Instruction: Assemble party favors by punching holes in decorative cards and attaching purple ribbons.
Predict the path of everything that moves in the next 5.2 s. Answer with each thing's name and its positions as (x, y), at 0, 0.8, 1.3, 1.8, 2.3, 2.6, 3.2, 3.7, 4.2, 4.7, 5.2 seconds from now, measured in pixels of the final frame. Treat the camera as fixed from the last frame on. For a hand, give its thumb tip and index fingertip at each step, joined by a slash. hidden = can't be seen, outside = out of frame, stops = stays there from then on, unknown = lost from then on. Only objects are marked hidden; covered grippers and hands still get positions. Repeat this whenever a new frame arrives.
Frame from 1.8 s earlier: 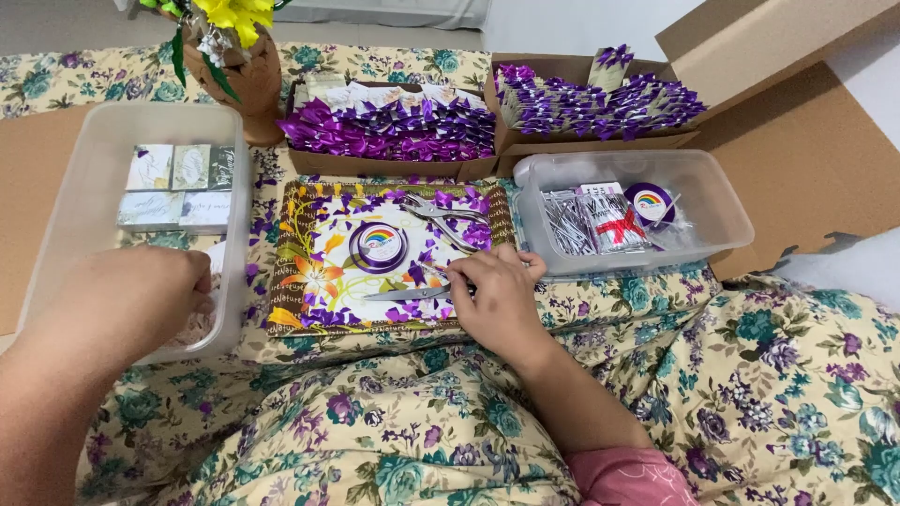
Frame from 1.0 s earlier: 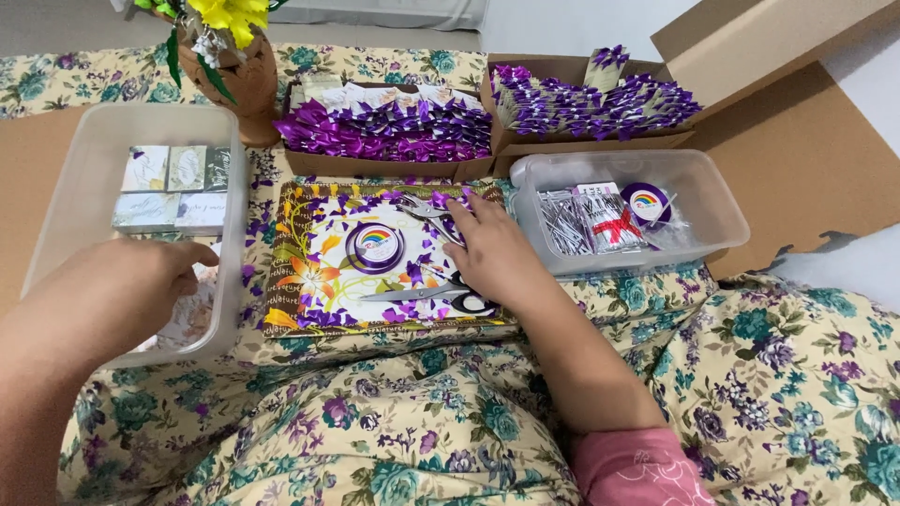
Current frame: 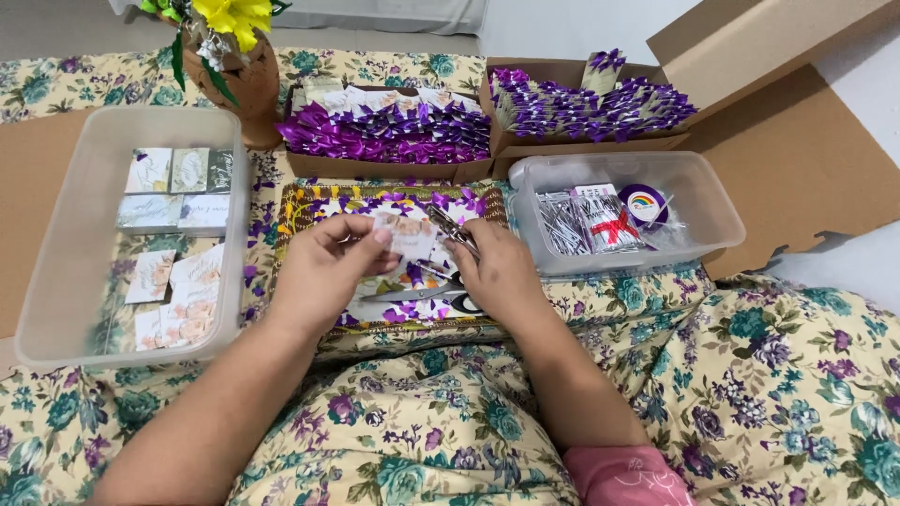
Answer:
metal hole punch: (451, 229) (441, 254) (442, 256) (442, 257) (442, 260) (443, 247) (433, 238) (430, 236) stops
white card with peach floral print: (405, 233) (395, 236) (396, 239) (396, 239) (398, 243) (391, 244) (380, 246) (402, 242) (406, 260) (411, 265) (414, 273)
small purple ribbon bow with twist tie: (416, 271) (416, 271) (416, 271) (416, 271) (416, 271) (416, 271) (416, 271) (433, 253) (453, 232) (432, 253) (419, 249)
left hand: (382, 241)/(387, 234) (388, 245)/(382, 231) (389, 248)/(383, 233) (388, 250)/(382, 237) (389, 257)/(383, 242) (386, 253)/(383, 240) (375, 259)/(375, 240) (401, 256)/(390, 243) (411, 277)/(394, 241) (414, 281)/(399, 249) (415, 288)/(405, 255)
right hand: (455, 246)/(462, 234) (454, 268)/(456, 249) (454, 268)/(458, 257) (454, 268)/(459, 258) (452, 273)/(461, 265) (444, 265)/(463, 246) (451, 256)/(444, 228) (430, 269)/(428, 263) (458, 241)/(466, 237) (433, 250)/(436, 245) (431, 251)/(431, 246)

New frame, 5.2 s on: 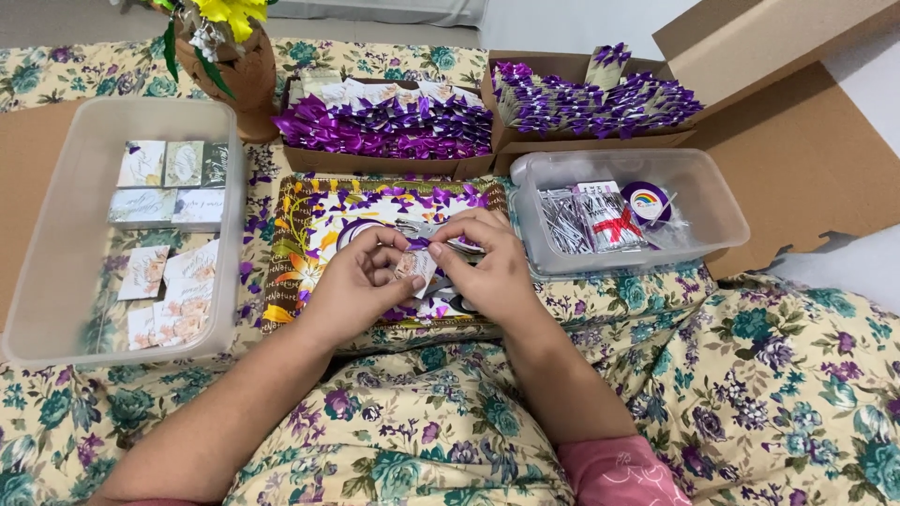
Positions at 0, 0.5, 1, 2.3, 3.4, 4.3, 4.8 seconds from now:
white card with peach floral print: (416, 270) (419, 286) (412, 282) (411, 297) stops
small purple ribbon bow with twist tie: (422, 246) (415, 257) (421, 258) (411, 264) stops
left hand: (417, 284)/(407, 251) (416, 273)/(413, 259) (407, 262)/(407, 254) (410, 270)/(410, 267) (411, 274)/(407, 274) stops
right hand: (433, 248)/(434, 242) (428, 257)/(428, 252) (433, 272)/(423, 241) (417, 275)/(413, 264) (421, 268)/(415, 254) stops

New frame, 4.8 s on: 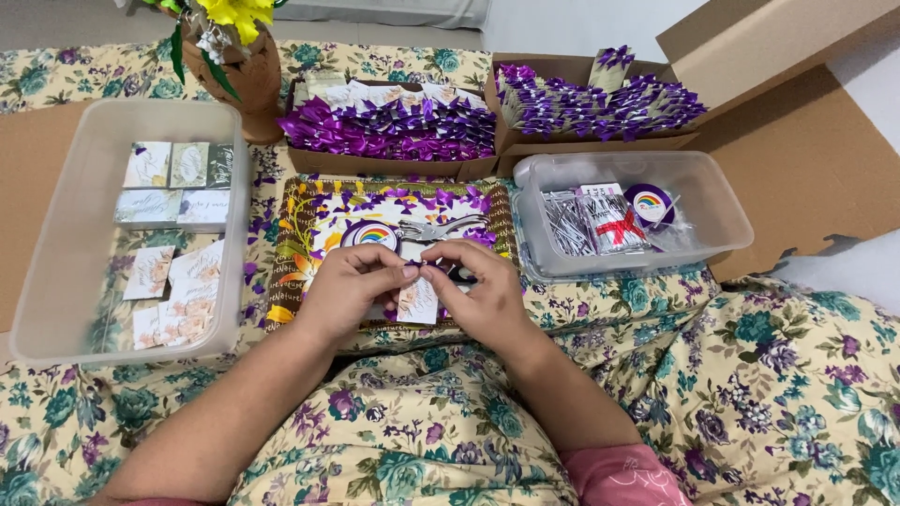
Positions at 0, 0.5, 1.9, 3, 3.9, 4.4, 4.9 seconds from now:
small purple ribbon bow with twist tie: (415, 264) (414, 267) (434, 285) (426, 268) (434, 278) (425, 278) (418, 274)
left hand: (413, 277)/(411, 277) (411, 275)/(409, 275) (423, 294)/(426, 292) (417, 272)/(420, 268) (423, 288)/(428, 279) stops
right hand: (424, 268)/(423, 255) (424, 274)/(420, 267) (447, 269)/(450, 255) (429, 276)/(428, 263) (445, 274)/(437, 254) (437, 268)/(443, 257) (435, 271)/(432, 267)

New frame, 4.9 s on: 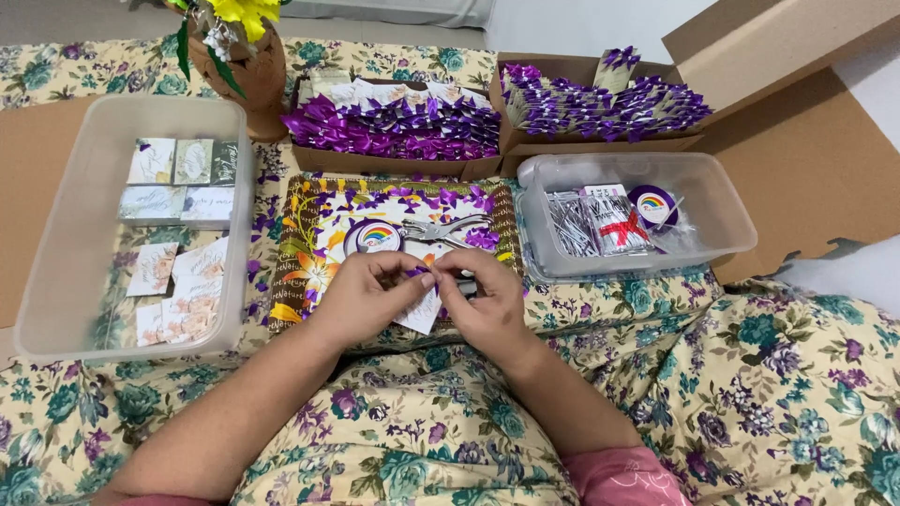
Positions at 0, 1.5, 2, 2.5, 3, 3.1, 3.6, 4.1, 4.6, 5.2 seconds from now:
left hand: (430, 289)/(435, 282) (418, 281)/(428, 275) (418, 279)/(428, 270) (419, 279)/(426, 265) (421, 286)/(430, 265) (421, 285)/(430, 262) (421, 285)/(423, 248) (424, 277)/(422, 238) (402, 257)/(425, 246) (421, 281)/(428, 277)

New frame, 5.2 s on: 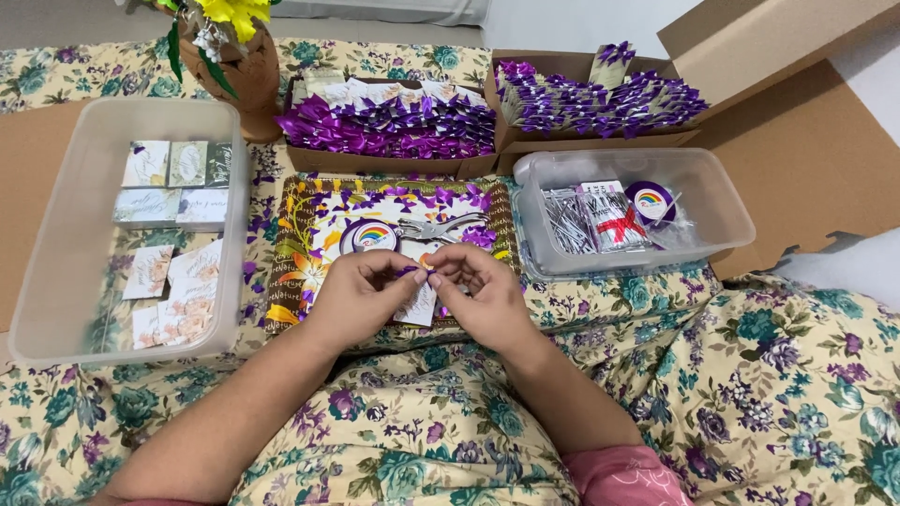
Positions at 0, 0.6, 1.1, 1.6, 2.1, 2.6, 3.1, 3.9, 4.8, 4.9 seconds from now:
white card with peach floral print: (416, 302) (419, 293) (415, 294) (418, 291) (421, 286) hidden hidden hidden (411, 88) (412, 85)
small purple ribbon bow with twist tie: (418, 270) (423, 263) (439, 291) (442, 290) (438, 264) hidden hidden hidden (427, 116) (422, 112)
left hand: (418, 281)/(425, 277) (417, 282)/(421, 287) (414, 284)/(420, 293) (413, 286)/(420, 294) (416, 279)/(419, 288) (413, 264)/(414, 238) (409, 270)/(413, 250) (411, 275)/(416, 257) (414, 272)/(423, 262) (414, 273)/(422, 262)
right hand: (433, 279)/(431, 257) (463, 263)/(431, 257) (448, 280)/(433, 282) (458, 272)/(439, 280) (462, 274)/(434, 275) (481, 199)/(471, 174) (467, 144)/(447, 146) (463, 149)/(444, 151) (433, 127)/(425, 100) (429, 126)/(427, 92)

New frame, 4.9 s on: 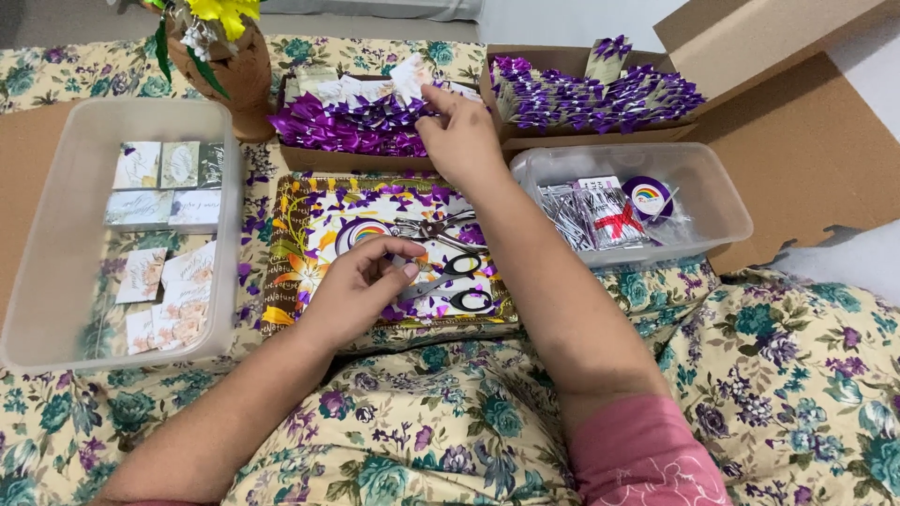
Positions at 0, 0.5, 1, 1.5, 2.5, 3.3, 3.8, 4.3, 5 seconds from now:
purple ribbon spool with rainbow label: (364, 235) (364, 235) (364, 235) (374, 243) (415, 257) (410, 256) (413, 256) stops
left hand: (413, 269)/(422, 258) (413, 268)/(422, 259) (409, 263)/(418, 251) (377, 240)/(384, 227) (415, 274)/(409, 239) (409, 261)/(411, 257) (419, 278)/(422, 279) (409, 278)/(412, 261) (411, 291)/(405, 214)
right hand: (427, 120)/(424, 86) (421, 130)/(418, 86) (416, 133)/(409, 78) (435, 225)/(414, 210) (432, 260)/(423, 250) (430, 261)/(429, 245) (441, 254)/(439, 248) (448, 250)/(465, 238) (453, 253)/(470, 226)

